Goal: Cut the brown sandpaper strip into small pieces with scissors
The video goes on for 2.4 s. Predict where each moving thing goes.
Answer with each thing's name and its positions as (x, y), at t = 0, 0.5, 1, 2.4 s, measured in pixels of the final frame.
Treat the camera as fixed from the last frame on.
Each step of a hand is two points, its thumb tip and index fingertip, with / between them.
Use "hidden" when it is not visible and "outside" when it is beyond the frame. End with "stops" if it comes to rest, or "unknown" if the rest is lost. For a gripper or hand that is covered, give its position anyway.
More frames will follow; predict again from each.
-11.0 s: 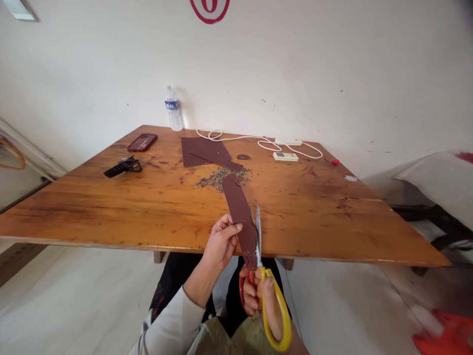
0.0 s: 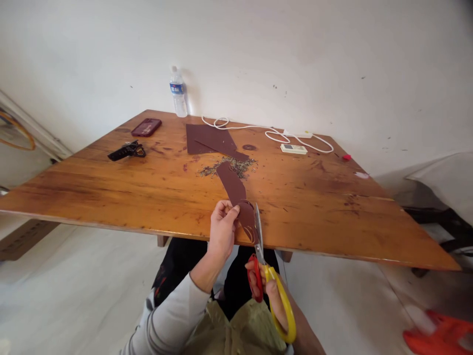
left hand: (244, 204)/(230, 211) (240, 204)/(234, 210) (242, 205)/(235, 212) (244, 205)/(241, 205)

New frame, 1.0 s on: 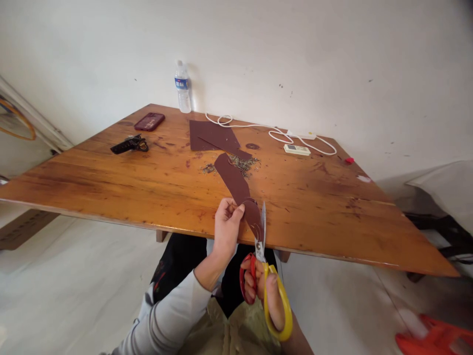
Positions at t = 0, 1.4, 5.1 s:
red and yellow handled scissors: hidden (268, 270) (286, 249)
left hand: (246, 203)/(238, 210) (247, 203)/(244, 203) (247, 192)/(235, 198)

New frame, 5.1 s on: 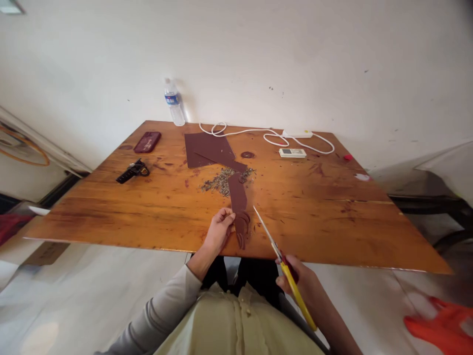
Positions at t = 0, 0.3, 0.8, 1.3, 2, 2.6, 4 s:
red and yellow handled scissors: (282, 260) (287, 240) (287, 229) (270, 234) (271, 237) (273, 245) (269, 241)
brown sandpaper strip: (239, 207) (235, 206) (245, 196) (239, 186) (235, 191) (244, 198) (240, 199)
left hand: (241, 214)/(232, 218) (239, 216)/(231, 220) (248, 206)/(237, 210) (244, 194)/(232, 204) (249, 205)/(240, 206) (255, 209)/(247, 208) (253, 210)/(244, 210)
right hand: (277, 275)/(276, 268) (283, 252)/(292, 244) (291, 232)/(273, 227) (263, 229)/(257, 230) (276, 236)/(254, 234) (275, 250)/(252, 246) (269, 246)/(253, 247)

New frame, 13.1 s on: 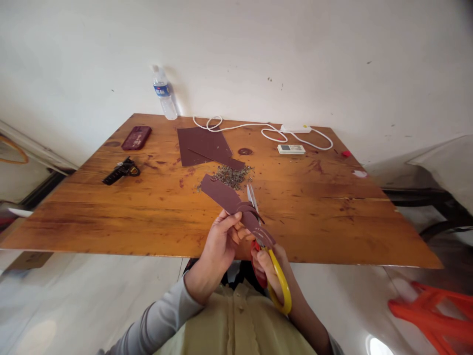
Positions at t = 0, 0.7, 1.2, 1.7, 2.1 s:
red and yellow handled scissors: (265, 247) (266, 259) (275, 269) (270, 266) (266, 264)
brown sandpaper strip: (232, 202) (211, 187) (213, 187) (223, 187) (233, 189)
left hand: (244, 213)/(234, 217) (226, 201)/(216, 200) (229, 198)/(216, 190) (241, 198)/(229, 194) (247, 198)/(233, 203)
right hand: (252, 245)/(247, 247) (265, 266)/(250, 256) (276, 285)/(258, 260) unknown

